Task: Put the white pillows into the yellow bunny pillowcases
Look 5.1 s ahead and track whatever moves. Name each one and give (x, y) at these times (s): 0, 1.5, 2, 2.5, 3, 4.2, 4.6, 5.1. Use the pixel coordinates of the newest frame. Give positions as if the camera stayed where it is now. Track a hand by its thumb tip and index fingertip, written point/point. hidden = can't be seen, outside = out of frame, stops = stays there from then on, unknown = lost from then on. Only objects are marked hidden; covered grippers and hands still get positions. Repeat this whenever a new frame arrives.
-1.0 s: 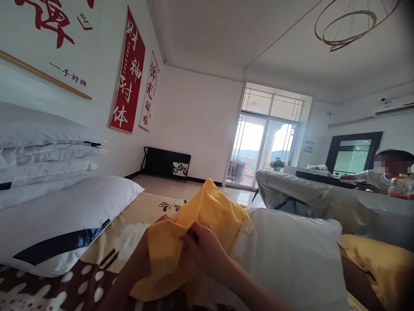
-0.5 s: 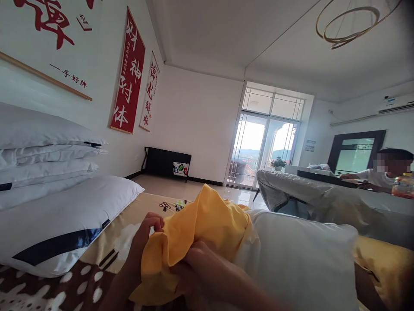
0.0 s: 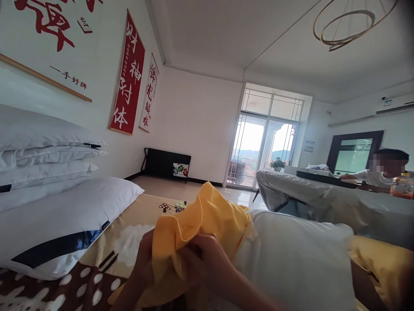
yellow bunny pillowcase: (197, 232) (179, 244) (188, 244) (195, 240) (191, 244) (185, 257) (181, 262) (181, 254)
left hand: (169, 242)/(164, 250) (158, 222)/(151, 211) (156, 223)/(147, 218) (181, 224)/(178, 217) (167, 232)/(171, 236) (162, 253)/(164, 262) (153, 226)/(155, 226) (159, 235)/(157, 233)
right hand: (182, 248)/(184, 261) (168, 215)/(167, 203) (162, 225)/(173, 223) (180, 192)/(186, 195) (184, 186)/(189, 185) (191, 212)/(188, 213) (161, 229)/(169, 233) (178, 226)/(180, 244)

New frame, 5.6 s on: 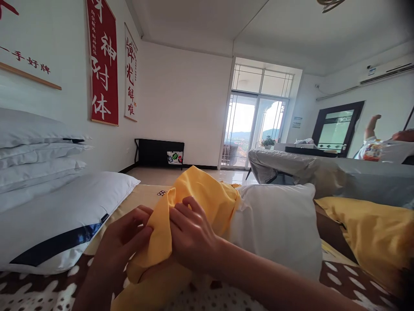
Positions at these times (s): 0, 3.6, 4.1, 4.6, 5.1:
yellow bunny pillowcase: (178, 229) (180, 216) (180, 201) (178, 188) (140, 237)
white pillow: (273, 233) outside outside (307, 279) (227, 236)
right hand: (167, 224)/(172, 236) (220, 174)/(218, 173) (240, 160)/(228, 164) (237, 155)/(235, 145) (218, 245)/(216, 220)

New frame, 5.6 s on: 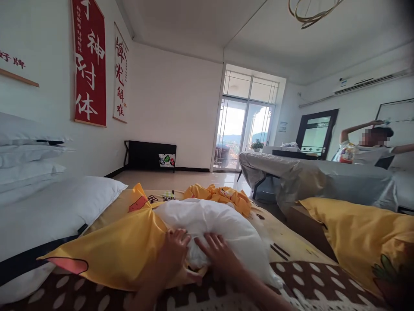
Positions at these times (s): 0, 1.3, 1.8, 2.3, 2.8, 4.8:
yellow bunny pillowcase: (126, 246) (121, 259) (119, 268) (113, 267) (118, 258) (164, 222)
white pillow: (213, 235) (202, 224) (208, 246) (211, 248) (214, 240) hidden
left hand: (186, 247)/(192, 241) (194, 256)/(198, 251) (186, 251)/(184, 247) (198, 264)/(187, 266) (198, 270)/(197, 270) (233, 236)/(233, 230)
right hand: (210, 256)/(197, 239) (190, 244)/(193, 243) (205, 294)/(202, 292) (183, 221)/(185, 204) (195, 212)/(194, 209) unknown

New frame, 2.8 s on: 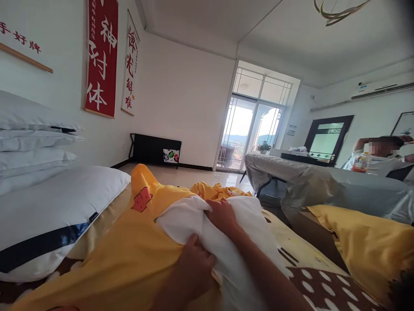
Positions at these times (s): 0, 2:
yellow bunny pillowcase: (133, 251) (182, 218)
left hand: (210, 269)/(209, 268) (249, 238)/(249, 232)

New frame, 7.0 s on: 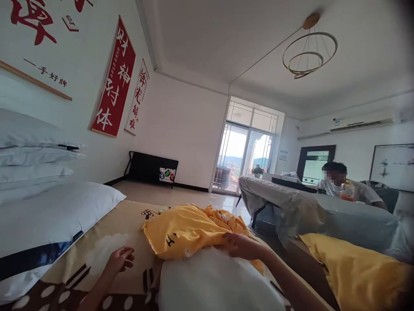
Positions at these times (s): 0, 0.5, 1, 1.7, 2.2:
yellow bunny pillowcase: (191, 231) (190, 233) (178, 214) (177, 222) (188, 241)
white pillow: (213, 281) (211, 301) (181, 277) (196, 259) (196, 259)
left hand: (138, 244)/(135, 250) (184, 279)/(180, 262) (142, 245)/(142, 239) (150, 235)/(149, 230) (167, 277)/(179, 267)

